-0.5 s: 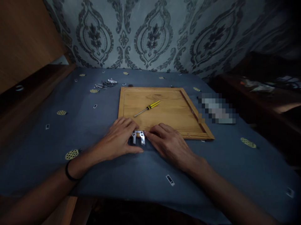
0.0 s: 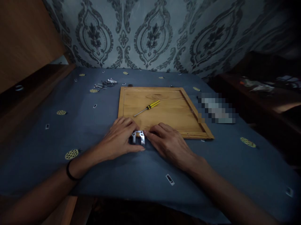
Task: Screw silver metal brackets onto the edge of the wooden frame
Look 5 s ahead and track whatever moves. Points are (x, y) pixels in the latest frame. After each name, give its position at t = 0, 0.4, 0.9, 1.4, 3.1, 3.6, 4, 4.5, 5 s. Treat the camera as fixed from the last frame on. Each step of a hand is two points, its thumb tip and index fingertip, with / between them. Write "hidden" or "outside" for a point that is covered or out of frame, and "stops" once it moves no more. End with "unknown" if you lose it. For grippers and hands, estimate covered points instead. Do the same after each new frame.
small metal screw: hidden hidden hidden hidden hidden hidden (141, 115) (141, 131) (141, 132)
left hand: (143, 149)/(138, 135) (145, 146)/(138, 135) (145, 147)/(138, 135) (144, 147)/(140, 135) (150, 151)/(144, 132) (148, 149)/(143, 131) (144, 148)/(139, 134) stops
right hand: (147, 136)/(145, 136) (147, 136)/(145, 137) (148, 136)/(142, 134) (149, 135)/(144, 132) (103, 92)/(104, 88) (102, 90)/(104, 86) (137, 110)/(142, 116) (142, 130)/(142, 133) (142, 132)/(142, 134)

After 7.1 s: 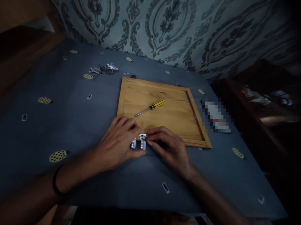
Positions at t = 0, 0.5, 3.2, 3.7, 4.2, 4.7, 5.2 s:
yellow and black screwdriver: (152, 107) (152, 107) (152, 107) (153, 104) (227, 133) (202, 144) (190, 143)
right hand: (147, 140)/(146, 142) (145, 140)/(143, 141) (145, 145)/(135, 136) (161, 107)/(157, 106) (235, 130)/(229, 130) (210, 141)/(204, 139) (195, 140)/(192, 140)

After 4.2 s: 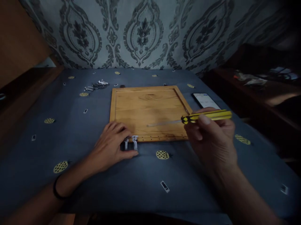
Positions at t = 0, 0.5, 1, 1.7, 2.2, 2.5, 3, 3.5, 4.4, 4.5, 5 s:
yellow and black screwdriver: (190, 119) (173, 133) (165, 134) (162, 135) (152, 136) (132, 128) (132, 127) (131, 124) (142, 126) stops
right hand: (195, 114)/(197, 116) (178, 128)/(177, 128) (168, 131)/(168, 132) (164, 134)/(164, 133) (149, 137)/(151, 138) (118, 135)/(132, 131) (117, 130)/(135, 127) (122, 122)/(132, 118) (134, 121)/(141, 122) (133, 121)/(141, 123) (134, 122)/(135, 115)

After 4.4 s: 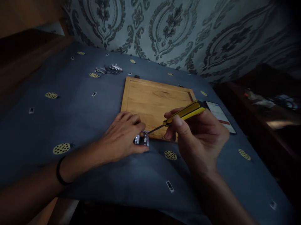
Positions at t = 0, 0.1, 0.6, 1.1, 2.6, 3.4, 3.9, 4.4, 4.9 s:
yellow and black screwdriver: (171, 121) (171, 121) (170, 121) (176, 122) (177, 118) (175, 122) (192, 118) (185, 125) (183, 125)
right hand: (169, 113)/(172, 117) (168, 114)/(171, 117) (169, 115)/(166, 107) (172, 117)/(178, 119) (167, 115)/(176, 118) (166, 123)/(169, 118) (187, 112)/(187, 115) (191, 117)/(186, 118) (185, 118)/(181, 120)

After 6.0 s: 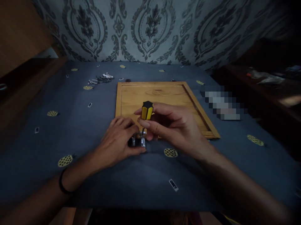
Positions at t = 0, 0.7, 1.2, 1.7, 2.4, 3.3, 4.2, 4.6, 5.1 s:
yellow and black screwdriver: (146, 119) (156, 118) (163, 118) (158, 119) (167, 118) (159, 121) (158, 122) (153, 124) (165, 119)
right hand: (137, 122)/(139, 124) (151, 111)/(158, 114) (158, 110)/(168, 116) (152, 114)/(161, 116) (163, 108)/(170, 115) (145, 119)/(163, 123) (145, 122)/(159, 121) (139, 126)/(150, 128) (153, 114)/(167, 119)

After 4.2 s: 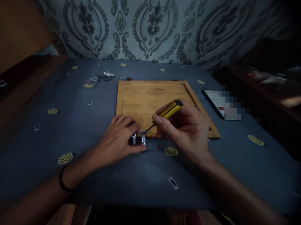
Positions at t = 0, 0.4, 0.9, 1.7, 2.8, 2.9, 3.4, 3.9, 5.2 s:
yellow and black screwdriver: (160, 119) (155, 121) (167, 117) (158, 119) (162, 118) (161, 118) (157, 120) (154, 124) (157, 123)
right hand: (146, 119)/(160, 119) (141, 123)/(151, 126) (155, 111)/(168, 116) (145, 117)/(159, 121) (146, 117)/(164, 121) (145, 118)/(163, 121) (146, 124)/(154, 114) (139, 126)/(155, 123) (152, 128)/(152, 124)

